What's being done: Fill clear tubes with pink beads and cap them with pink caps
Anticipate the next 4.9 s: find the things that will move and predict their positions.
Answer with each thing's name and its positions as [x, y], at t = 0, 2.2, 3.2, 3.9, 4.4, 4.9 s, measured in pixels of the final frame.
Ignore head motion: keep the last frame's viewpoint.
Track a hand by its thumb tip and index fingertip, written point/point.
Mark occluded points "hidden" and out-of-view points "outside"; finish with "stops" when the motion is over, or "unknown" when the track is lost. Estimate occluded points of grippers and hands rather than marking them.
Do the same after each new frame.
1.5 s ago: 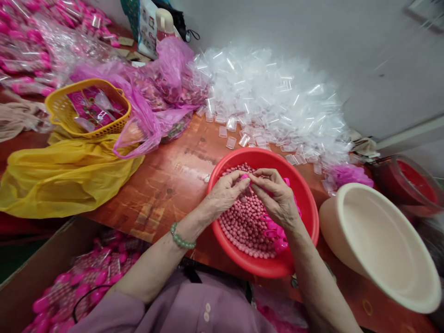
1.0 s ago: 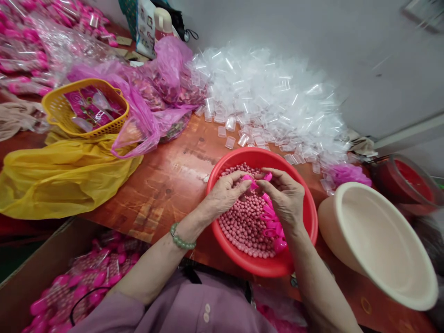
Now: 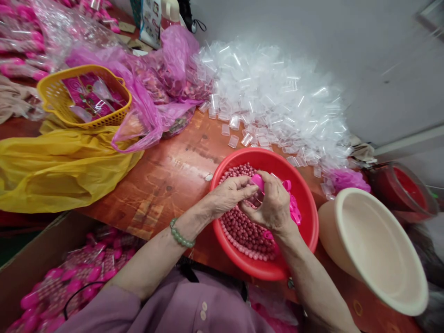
clear tube of pink beads: [255, 192] [117, 275] hidden hidden hidden hidden
left hand: [266, 188]/[264, 189] [132, 267]/[131, 270] [249, 213]/[253, 203] [238, 206]/[237, 208] [241, 202]/[242, 202] [234, 201]/[243, 197]
right hand: [245, 196]/[253, 170] [256, 174]/[252, 169] unknown

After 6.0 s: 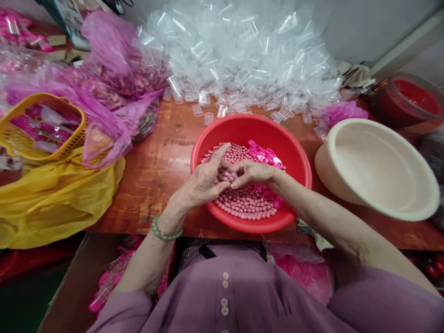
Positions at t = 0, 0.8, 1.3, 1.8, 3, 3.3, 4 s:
clear tube of pink beads: [226, 174] [224, 162] [228, 167] [231, 163] [224, 160] [228, 159] [227, 167]
pink cap: hidden hidden [256, 163] [251, 164] [236, 161] [242, 153] [232, 158]
left hand: [230, 182]/[232, 145] [236, 164]/[236, 155] [242, 175]/[237, 161] [240, 173]/[237, 158] [238, 162]/[231, 155] [241, 167]/[238, 160] [245, 170]/[239, 169]
right hand: [233, 190]/[234, 185] [231, 175]/[230, 176] [249, 172]/[249, 168] [252, 167]/[253, 170] [237, 167]/[226, 157] [242, 157]/[236, 143] [234, 160]/[226, 151]

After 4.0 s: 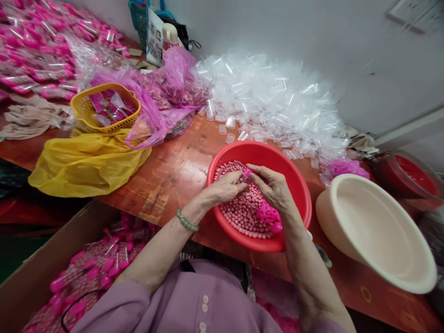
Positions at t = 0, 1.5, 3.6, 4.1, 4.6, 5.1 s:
pink cap: [247, 173] [237, 172] hidden hidden hidden hidden
bunch of empty clear tubes: hidden hidden [255, 143] [251, 140] [256, 133] [277, 133]
left hand: [256, 186]/[250, 184] [238, 165]/[238, 170] [212, 158]/[207, 142] [247, 149]/[249, 127] [256, 138]/[256, 125] [265, 137]/[275, 113]
right hand: [249, 174]/[243, 165] [232, 186]/[234, 163] [267, 157]/[278, 141] [248, 149]/[259, 125] [250, 135]/[252, 125] [262, 137]/[260, 119]

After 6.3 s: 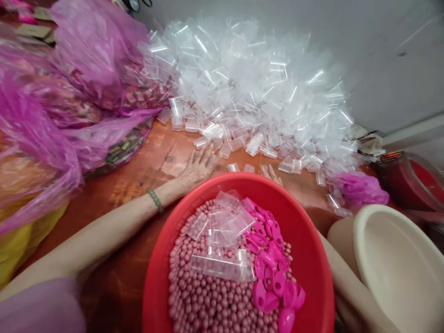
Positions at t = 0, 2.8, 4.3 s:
left hand: [215, 175]/[220, 154] [221, 177]/[229, 159] unknown

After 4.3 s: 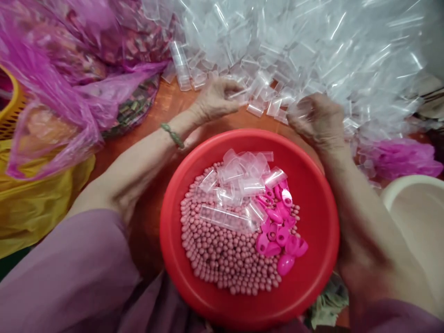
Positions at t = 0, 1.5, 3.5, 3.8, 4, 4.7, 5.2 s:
clear tube of pink beads: hidden hidden hidden [226, 259] [222, 273] [217, 269] [222, 274]
right hand: [289, 114]/[291, 111] [228, 195]/[216, 182] unknown

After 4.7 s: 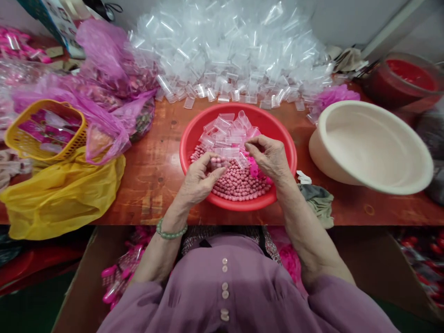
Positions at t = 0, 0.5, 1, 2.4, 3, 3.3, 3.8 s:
pink cap: hidden [254, 163] [243, 164] [228, 167] [223, 145] stops
left hand: [229, 170]/[227, 164] [232, 170]/[230, 162] [230, 164]/[226, 159] [221, 167]/[221, 157] [222, 162]/[225, 163] stops
right hand: [246, 145]/[244, 148] [247, 170]/[253, 166] [242, 169]/[243, 149] [229, 169]/[228, 161] [223, 144]/[222, 138] stops

